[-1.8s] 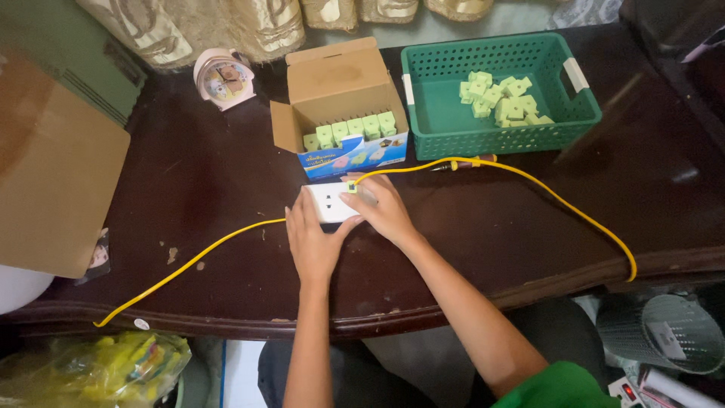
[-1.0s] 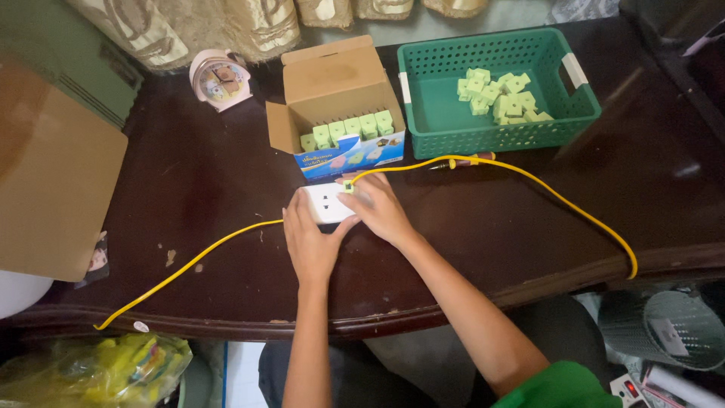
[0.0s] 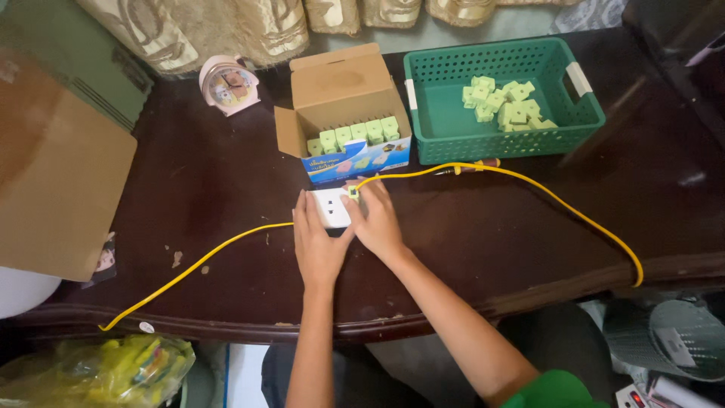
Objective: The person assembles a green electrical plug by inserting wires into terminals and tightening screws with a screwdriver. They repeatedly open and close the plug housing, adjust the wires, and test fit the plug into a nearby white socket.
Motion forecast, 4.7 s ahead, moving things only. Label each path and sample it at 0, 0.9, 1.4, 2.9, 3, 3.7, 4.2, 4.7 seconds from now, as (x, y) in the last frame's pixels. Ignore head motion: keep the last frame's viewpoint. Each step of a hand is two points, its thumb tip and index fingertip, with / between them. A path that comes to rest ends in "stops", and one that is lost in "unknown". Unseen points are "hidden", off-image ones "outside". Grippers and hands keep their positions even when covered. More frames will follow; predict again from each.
light green plug housing body: (353, 194) (362, 187) (367, 192) (448, 201) stops
yellow cable with stripped wire ends: (554, 196) (555, 192) (563, 189) (643, 161) stops
brown and yellow screwdriver: (470, 167) (470, 167) (470, 167) (468, 175) (467, 175) (459, 178) stops
left hand: (359, 222)/(309, 193) (361, 224)/(309, 193) (368, 219)/(351, 191) (452, 212)/(446, 190) stops
right hand: (343, 197)/(345, 186) (349, 192)/(350, 181) (359, 194)/(358, 181) (457, 163)/(467, 161) (459, 163)/(468, 163) (459, 169)/(465, 156) (473, 161)/(460, 142) (457, 165)/(463, 156)

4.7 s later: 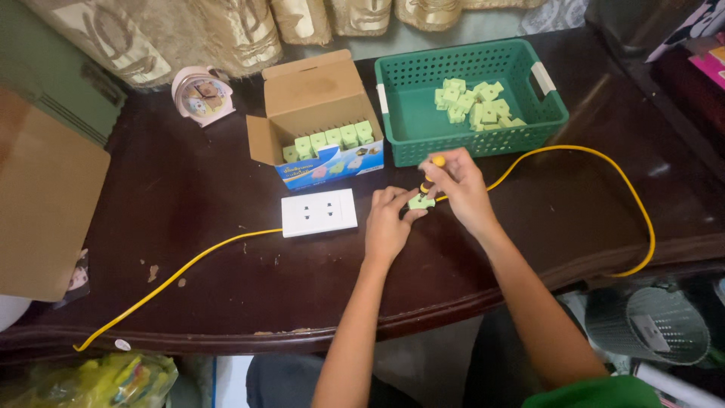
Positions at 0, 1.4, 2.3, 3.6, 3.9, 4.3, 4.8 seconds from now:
right hand: (428, 166)/(434, 157) (434, 158)/(437, 148) (420, 167)/(433, 150) (437, 154)/(423, 143) (417, 166)/(424, 159) (435, 154)/(438, 144) (430, 164)/(428, 152)

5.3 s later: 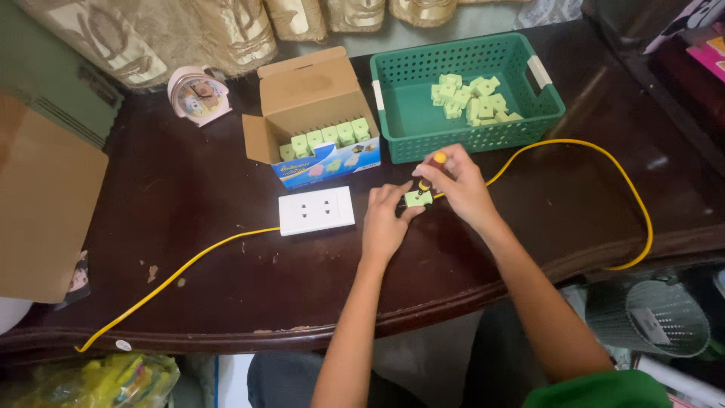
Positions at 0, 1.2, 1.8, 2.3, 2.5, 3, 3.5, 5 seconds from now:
light green plug housing body: (418, 198) (417, 198) (416, 198) (420, 201) (424, 216) stops
brown and yellow screwdriver: (428, 177) (424, 173) (426, 176) (441, 164) (442, 170) (438, 170) (449, 162) (443, 173)
left hand: (424, 210)/(412, 183) (423, 211)/(408, 182) (422, 209)/(408, 181) (426, 213)/(405, 179) (430, 230)/(408, 192) (435, 224)/(416, 200) (437, 223)/(410, 193) (424, 227)/(414, 210)
right hand: (419, 168)/(427, 158) (430, 160)/(421, 137) (421, 166)/(420, 148) (449, 144)/(448, 131) (450, 147)/(449, 140) (445, 152)/(446, 149) (461, 153)/(465, 149) (438, 219)/(439, 216)

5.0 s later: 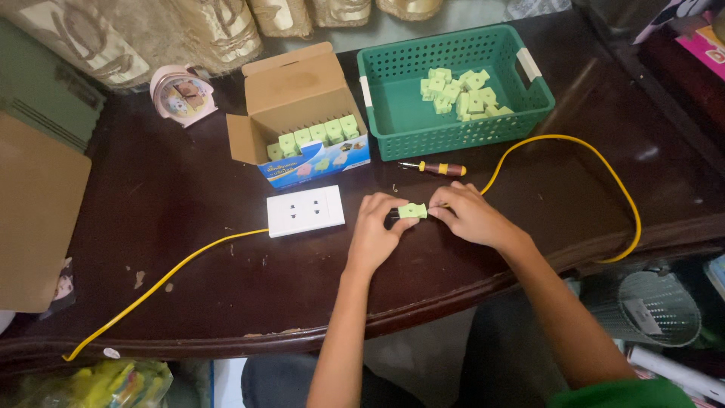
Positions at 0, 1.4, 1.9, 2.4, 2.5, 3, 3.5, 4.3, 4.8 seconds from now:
light green plug housing body: (412, 211) (409, 220) (411, 222) (403, 219) stops
small metal plug prong with screw terminal: hidden hidden hidden (404, 207) (404, 207) (403, 202) (403, 194) (397, 208) (389, 210)
left hand: (417, 222)/(407, 206) (406, 207)/(404, 199) (410, 209)/(407, 199) (420, 231)/(402, 203) (425, 234)/(401, 202) (406, 209)/(395, 207) (400, 214)/(391, 207) (393, 209)/(396, 203) (385, 212)/(388, 207)
right hand: (431, 214)/(433, 211) (426, 221)/(428, 218) (425, 217)/(427, 219) (432, 210)/(432, 208) (434, 208)/(434, 205) (435, 201)/(435, 199) (437, 197)/(436, 194) (431, 206)/(428, 205) (420, 210)/(419, 208)

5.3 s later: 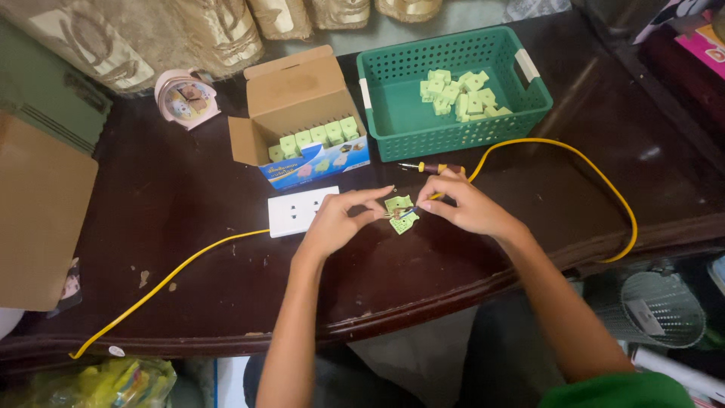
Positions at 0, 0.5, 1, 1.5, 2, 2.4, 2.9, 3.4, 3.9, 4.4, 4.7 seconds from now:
yellow cable with stripped wire ends: (577, 151) (576, 151) (578, 151) (581, 150) (582, 150) (609, 141) (613, 130) stops
brown and yellow screwdriver: (435, 168) (435, 168) (435, 168) (435, 168) (435, 168) (435, 168) (432, 169) (422, 188) (419, 190) stops
small metal plug prong with screw terminal: (389, 215) (388, 216) (387, 212) (387, 207) (394, 209) (385, 191) (387, 190) (382, 183) (383, 186) (390, 192) (390, 192)
left hand: (380, 217)/(392, 190) (378, 213)/(393, 193) (363, 205)/(372, 189) (386, 213)/(386, 202) (394, 212)/(397, 212) (377, 201)/(381, 195) (382, 200)/(381, 192) (382, 195)/(377, 183) (382, 198)/(379, 185) (391, 202)/(386, 192) (391, 203)/(387, 193)
right hand: (421, 208)/(419, 208) (420, 206)/(415, 210) (421, 204)/(417, 203) (424, 198)/(421, 197) (425, 201)/(421, 201) (443, 170)/(446, 169) (430, 182)/(437, 164) (413, 194)/(416, 182) (413, 196)/(415, 187) (413, 206)/(417, 189) (414, 198)/(413, 191)

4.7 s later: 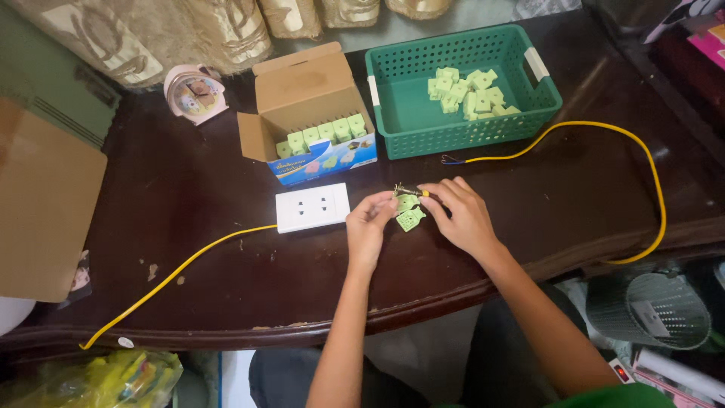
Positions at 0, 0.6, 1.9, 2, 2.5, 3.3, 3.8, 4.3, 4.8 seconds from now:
right hand: (421, 198)/(420, 191) (418, 205)/(420, 193) stops

